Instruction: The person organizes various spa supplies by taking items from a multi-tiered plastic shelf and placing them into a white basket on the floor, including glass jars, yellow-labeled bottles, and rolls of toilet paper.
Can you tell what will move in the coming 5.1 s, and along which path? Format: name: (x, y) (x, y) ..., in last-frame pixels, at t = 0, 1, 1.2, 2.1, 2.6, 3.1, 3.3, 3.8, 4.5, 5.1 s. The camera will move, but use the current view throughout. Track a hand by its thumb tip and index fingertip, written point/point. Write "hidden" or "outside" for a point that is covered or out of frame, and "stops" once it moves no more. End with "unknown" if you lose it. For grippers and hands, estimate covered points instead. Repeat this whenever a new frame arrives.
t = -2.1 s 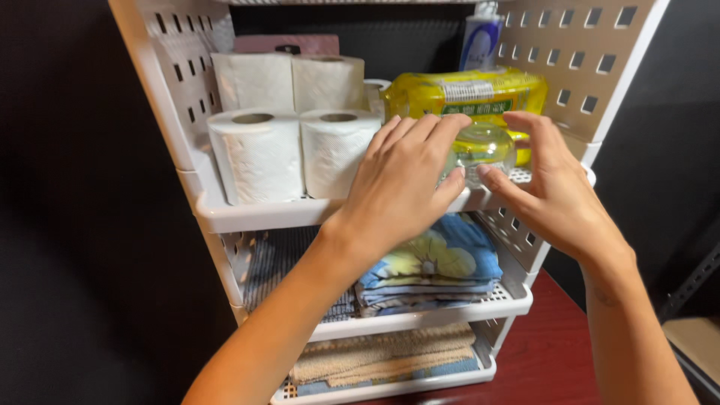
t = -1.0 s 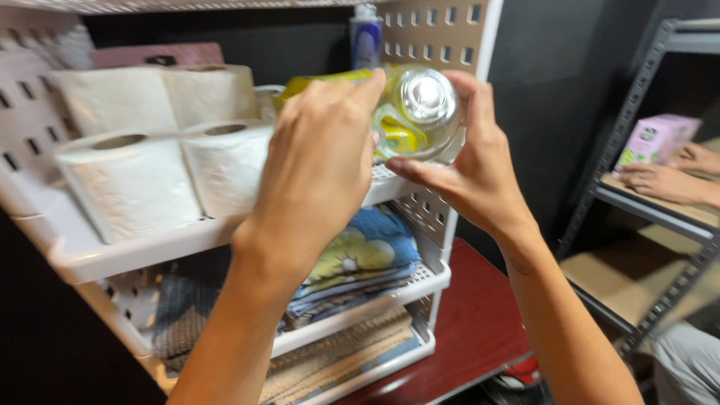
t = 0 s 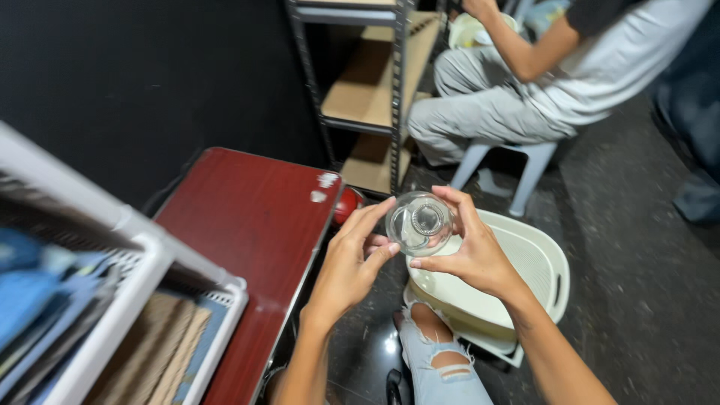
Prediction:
round clear glass jar: (420, 223) (456, 263) (452, 260) (447, 253) stops
left hand: (398, 248)/(394, 200) (451, 278)/(437, 266) (447, 276)/(436, 270) (448, 262)/(439, 258) (384, 280)/(374, 247) unknown
right hand: (413, 269)/(435, 193) (450, 269)/(468, 253) (447, 263)/(464, 249) (457, 262)/(469, 260) (385, 267)/(384, 241) outside unknown

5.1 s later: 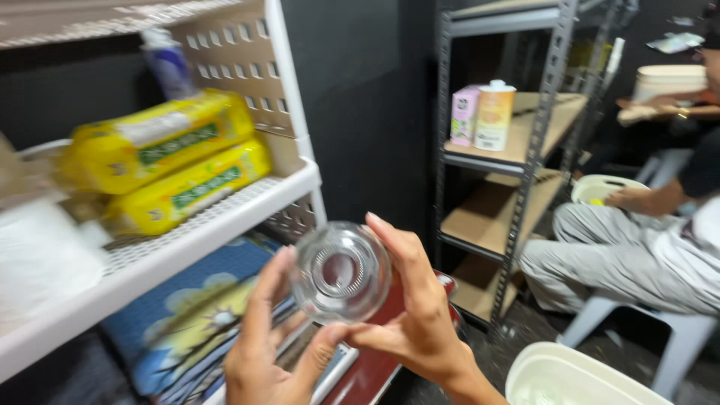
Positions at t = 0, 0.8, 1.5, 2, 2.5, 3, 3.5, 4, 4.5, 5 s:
round clear glass jar: (340, 273) (586, 369) outside outside outside stops
yellow bottle with white cap: (163, 141) (163, 141) (163, 141) (163, 141) (163, 141) (163, 141) (163, 141) (163, 141) (124, 151) (134, 146)
left hand: (340, 326)/(283, 255) (580, 371)/(567, 344) outside outside outside outside outside/(386, 376) outside/(82, 344) (16, 170)/(54, 187) (73, 173)/(75, 180)
right hand: (331, 331)/(377, 223) (580, 393)/(605, 357) outside outside outside outside (412, 382)/(399, 362) (244, 312)/(208, 257) (161, 114)/(155, 78) (153, 123)/(183, 98)

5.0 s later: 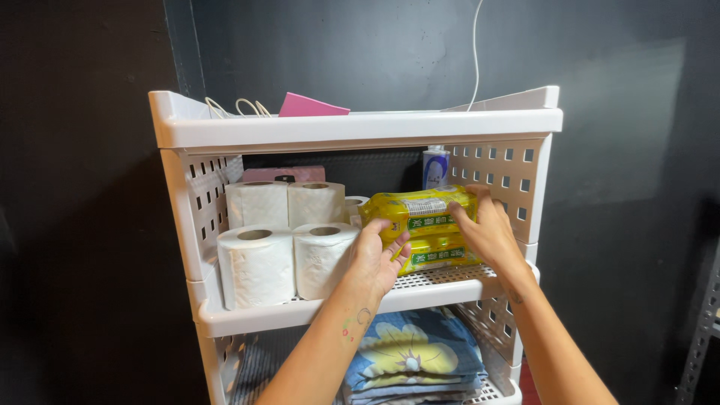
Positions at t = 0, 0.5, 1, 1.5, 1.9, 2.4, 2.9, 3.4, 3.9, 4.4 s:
yellow bottle with white cap: (420, 213) (429, 208) (524, 326) outside outside outside outside outside stops
left hand: (390, 220)/(381, 223) (415, 203)/(396, 203) (617, 391)/(514, 263) outside outside outside outside outside outside outside
right hand: (450, 204)/(467, 192) (458, 214)/(484, 187) (617, 393)/(628, 329) outside outside outside outside outside outside outside

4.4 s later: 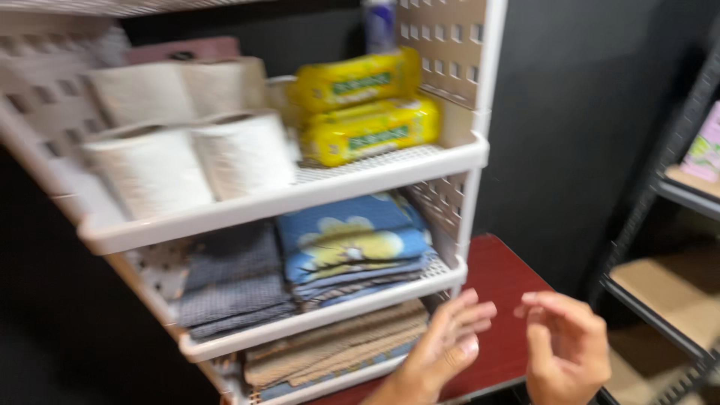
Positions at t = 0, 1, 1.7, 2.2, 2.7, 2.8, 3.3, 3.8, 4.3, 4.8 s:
yellow bottle with white cap: (358, 81) (338, 82) (334, 75) (353, 64) (641, 315) (686, 374) outside outside outside outside
left hand: (472, 346)/(475, 297) (266, 49)/(276, 72) (259, 59)/(272, 83) (328, 66)/(320, 45) (621, 341)/(613, 268) (673, 402)/(670, 327) outside outside outside outside
right hand: (538, 308)/(546, 303) (354, 107)/(336, 57) (353, 103)/(331, 50) (397, 120)/(403, 28) (581, 343)/(687, 312) (610, 401)/outside outside outside outside outside

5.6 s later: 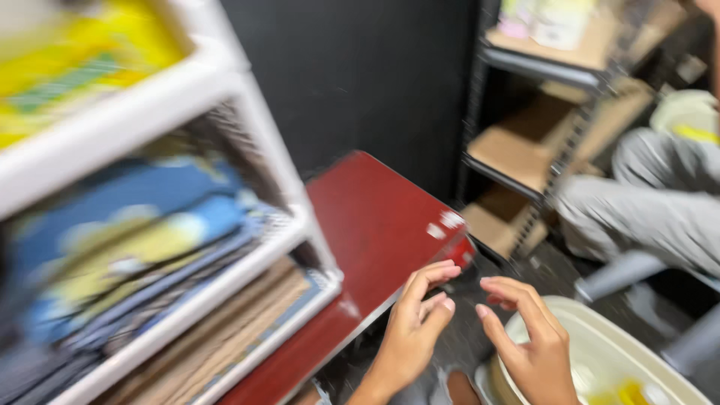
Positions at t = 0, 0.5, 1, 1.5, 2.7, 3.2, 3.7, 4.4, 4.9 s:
yellow bottle with white cap: (73, 70) (73, 70) (55, 90) (45, 90) (403, 295) outside outside stops
left hand: (449, 306)/(457, 274) outside (49, 139)/outside (46, 156)/outside outside/(382, 244) outside/(669, 403) outside outside outside
right hand: (484, 311)/(484, 291) (19, 185)/outside (39, 149)/(7, 41) (42, 154)/(23, 43) (384, 353)/(420, 277) outside outside outside outside

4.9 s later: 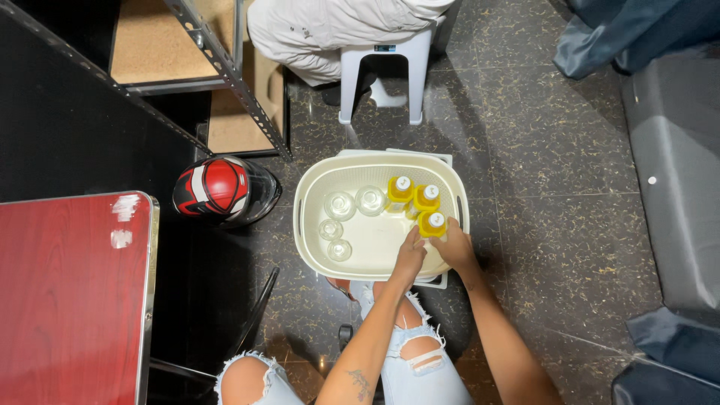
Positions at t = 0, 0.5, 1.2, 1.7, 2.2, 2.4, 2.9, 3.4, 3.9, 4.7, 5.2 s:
yellow bottle with white cap: hidden hidden hidden hidden hidden hidden hidden hidden (323, 261) (401, 230) (410, 224)
left hand: (424, 250)/(416, 226) (328, 290)/(322, 264) unknown
right hand: (427, 235)/(446, 217) (336, 292)/(332, 264) unknown

